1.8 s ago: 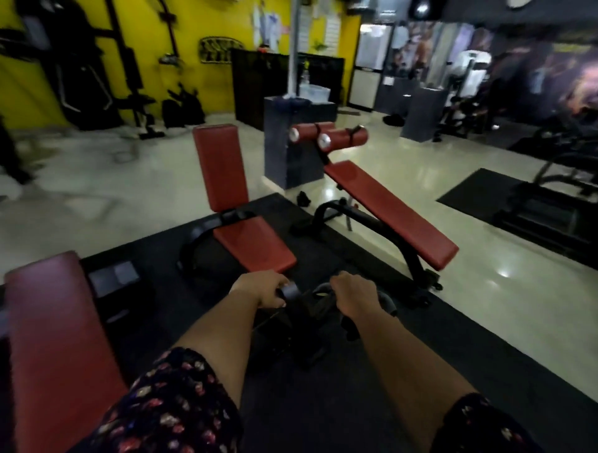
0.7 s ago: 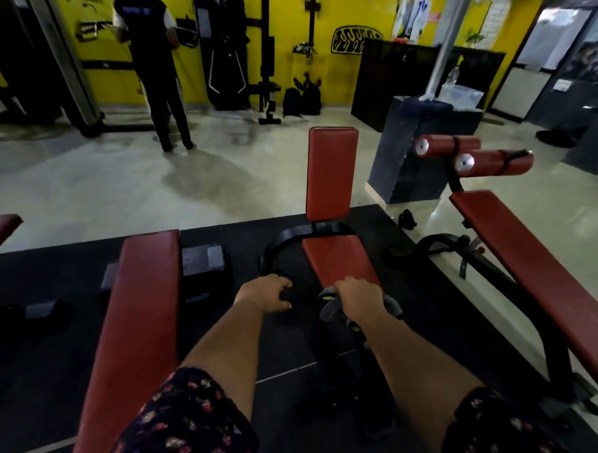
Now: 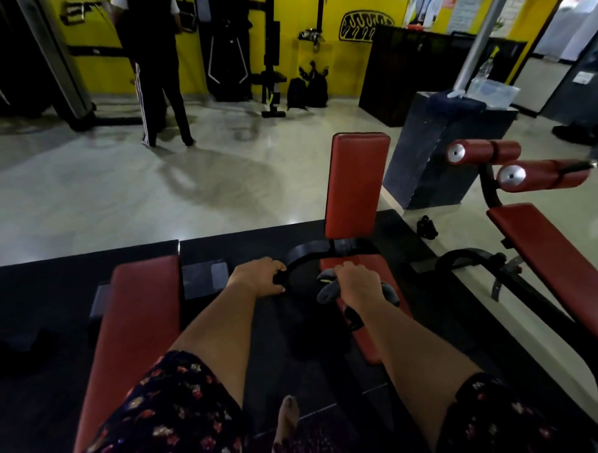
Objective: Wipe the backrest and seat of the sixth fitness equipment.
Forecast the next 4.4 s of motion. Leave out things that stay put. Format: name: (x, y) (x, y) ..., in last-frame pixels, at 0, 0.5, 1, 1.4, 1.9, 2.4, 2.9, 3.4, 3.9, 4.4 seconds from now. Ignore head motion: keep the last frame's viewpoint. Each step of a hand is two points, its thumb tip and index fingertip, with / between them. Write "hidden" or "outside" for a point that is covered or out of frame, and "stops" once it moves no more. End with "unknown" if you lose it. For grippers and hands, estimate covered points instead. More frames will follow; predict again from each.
dark gray cleaning cloth: (349, 295) (328, 217) (343, 196) (355, 170) (376, 154) (374, 146) (371, 146) (359, 154) (342, 152) (354, 152)
left hand: (284, 288)/(285, 267) (277, 212)/(278, 200) (298, 185)/(303, 177) (320, 152)/(327, 142) (345, 149)/(353, 130) (339, 155)/(357, 134) (335, 156)/(358, 132) (336, 156)/(358, 134) (360, 130)/(368, 137) (354, 135)/(365, 137)
right hand: (342, 276)/(337, 270) (323, 202)/(320, 200) (342, 186)/(342, 177) (356, 165)/(356, 156) (375, 148)/(383, 139) (372, 144)/(380, 132) (370, 139)/(380, 133) (362, 147)/(375, 143) (332, 154)/(347, 144) (348, 153)/(357, 141)

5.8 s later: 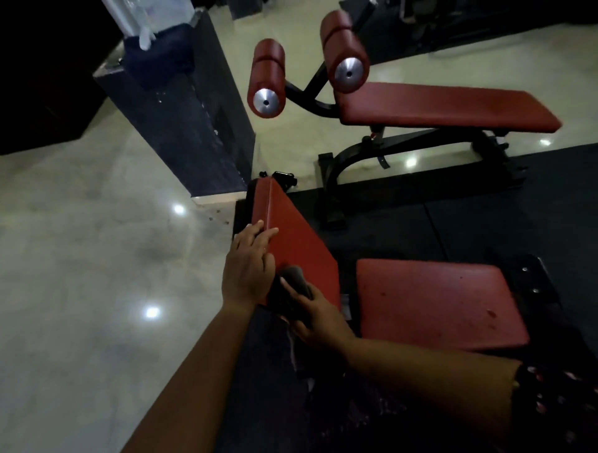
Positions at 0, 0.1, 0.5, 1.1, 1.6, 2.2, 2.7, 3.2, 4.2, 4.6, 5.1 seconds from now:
dark gray cleaning cloth: (292, 301) (292, 305) (292, 298) (301, 260) (307, 235) (311, 257) (311, 317) (307, 311) (315, 239) (315, 276) (323, 307)
left hand: (265, 251)/(271, 228) (266, 251)/(273, 227) (279, 258)/(285, 228) (276, 240)/(277, 218) (273, 244)/(277, 220) (273, 249)/(284, 227) (278, 247)/(286, 225) (281, 254)/(292, 238) (278, 308)/(280, 250) (290, 295)/(269, 229) (285, 265)/(283, 237)
right hand: (286, 315)/(286, 273) (284, 319)/(281, 280) (286, 303)/(288, 270) (304, 268)/(292, 235) (300, 220)/(293, 200) (299, 230)/(300, 216) (290, 296)/(302, 271) (298, 322)/(307, 286) (306, 222)/(302, 205) (312, 277)/(311, 250) (326, 317)/(313, 288)

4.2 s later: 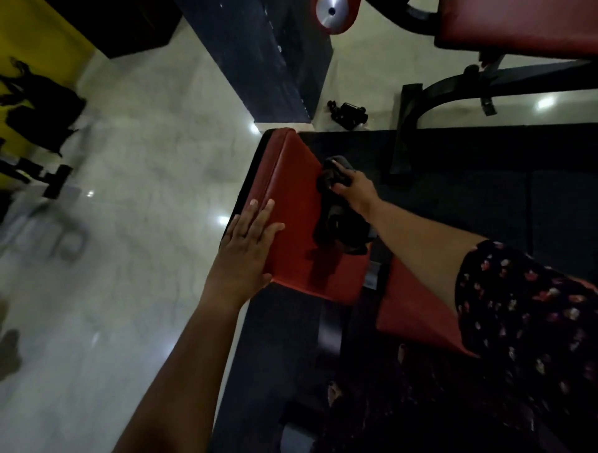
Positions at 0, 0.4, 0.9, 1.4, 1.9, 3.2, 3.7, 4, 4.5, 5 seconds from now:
dark gray cleaning cloth: (340, 207) (327, 251) (326, 286) (347, 225) (328, 283) (353, 238) (356, 248) (346, 291) (357, 273) (372, 249)
left hand: (268, 280)/(278, 223) (281, 272)/(264, 199) (286, 237)/(290, 205) (290, 241)/(298, 209) (290, 241)/(295, 210) (320, 252)/(327, 220) (327, 254)/(332, 224) (348, 246)/(356, 218) (345, 248)/(350, 218) (360, 266)/(368, 235)
right hand: (333, 186)/(334, 163) (322, 251)/(330, 220) (327, 295)/(319, 263) (345, 203)/(349, 184) (320, 283)/(330, 255) (354, 226)/(354, 204) (355, 239)/(363, 221) (341, 301)/(349, 274) (361, 269)/(362, 243) (373, 238)/(373, 221)

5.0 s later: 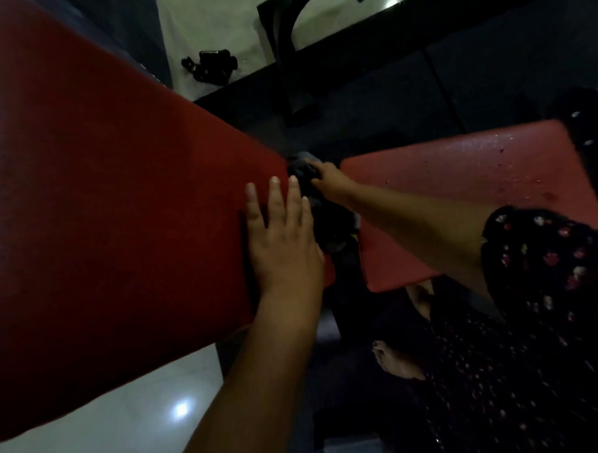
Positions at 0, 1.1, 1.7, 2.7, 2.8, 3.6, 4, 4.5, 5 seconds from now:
dark gray cleaning cloth: (320, 201) (331, 205) (355, 307) (296, 413) (281, 419) outside outside outside (161, 59)
left hand: (320, 231)/(309, 176) (310, 236)/(299, 190) (309, 231)/(300, 187) (95, 417)/outside (94, 413)/outside outside (28, 303)/outside (61, 95)/outside (75, 45)/outside
right hand: (314, 186)/(303, 165) (320, 183)/(312, 165) (335, 288)/(337, 259) (242, 386)/(237, 314) (223, 391)/(218, 317) (7, 328)/outside (12, 77)/outside (126, 11)/(59, 3) (138, 53)/(88, 23)

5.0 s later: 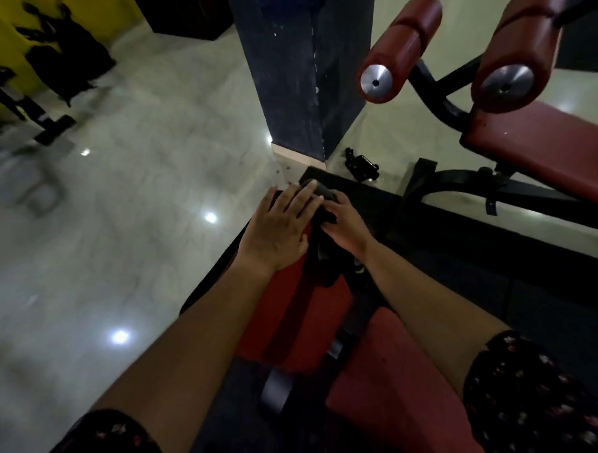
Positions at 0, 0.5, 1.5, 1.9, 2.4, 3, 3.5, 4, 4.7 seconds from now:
dark gray cleaning cloth: (329, 229) (336, 256) (347, 279) (355, 302) (346, 342) (315, 416) (376, 419) (392, 373) (401, 344)
left hand: (306, 233)/(314, 194) (321, 251)/(328, 213) (338, 279)/(338, 250) (340, 309)/(352, 279) (336, 327)/(345, 299) (318, 358)/(330, 332) (330, 391)/(337, 360) (352, 424)/(341, 368) (351, 422)/(345, 366)
right hand: (322, 222)/(315, 198) (333, 253)/(323, 228) (347, 287)/(340, 264) (350, 291)/(345, 275) (346, 325)/(353, 312) (310, 413)/(311, 384) (362, 431)/(346, 409) (376, 377)/(359, 363) (381, 344)/(374, 330)

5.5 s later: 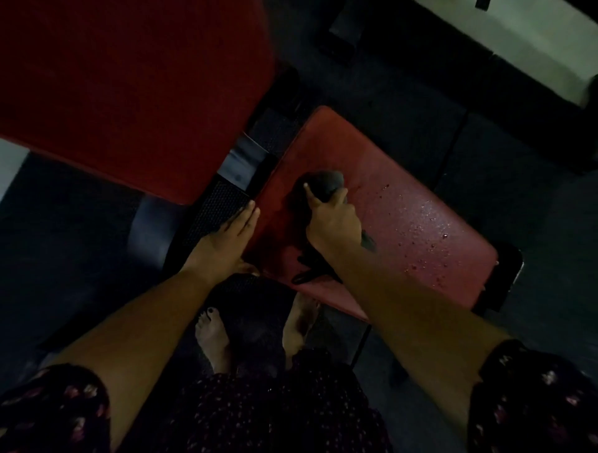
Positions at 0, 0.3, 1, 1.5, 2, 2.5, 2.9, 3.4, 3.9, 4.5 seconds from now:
dark gray cleaning cloth: (322, 210) (311, 266) (364, 209) (377, 172) (344, 237) (354, 312) (422, 193) (377, 263) (358, 333) (435, 215)
left hand: (262, 271)/(256, 204) (251, 277)/(262, 207) (262, 263)/(283, 201) (280, 265)/(316, 212) (279, 269)/(301, 205) (310, 256)/(330, 208) (308, 269)/(342, 212) (308, 268)/(345, 210) (316, 279)/(341, 226) (337, 268)/(376, 221)
right hand: (317, 220)/(305, 185) (295, 276)/(271, 248) (354, 220)/(327, 212) (375, 168)/(365, 142) (342, 243)/(340, 210) (332, 324)/(318, 292) (416, 185)/(405, 162) (364, 280)/(361, 243) (336, 349)/(332, 316) (436, 209)/(429, 184)

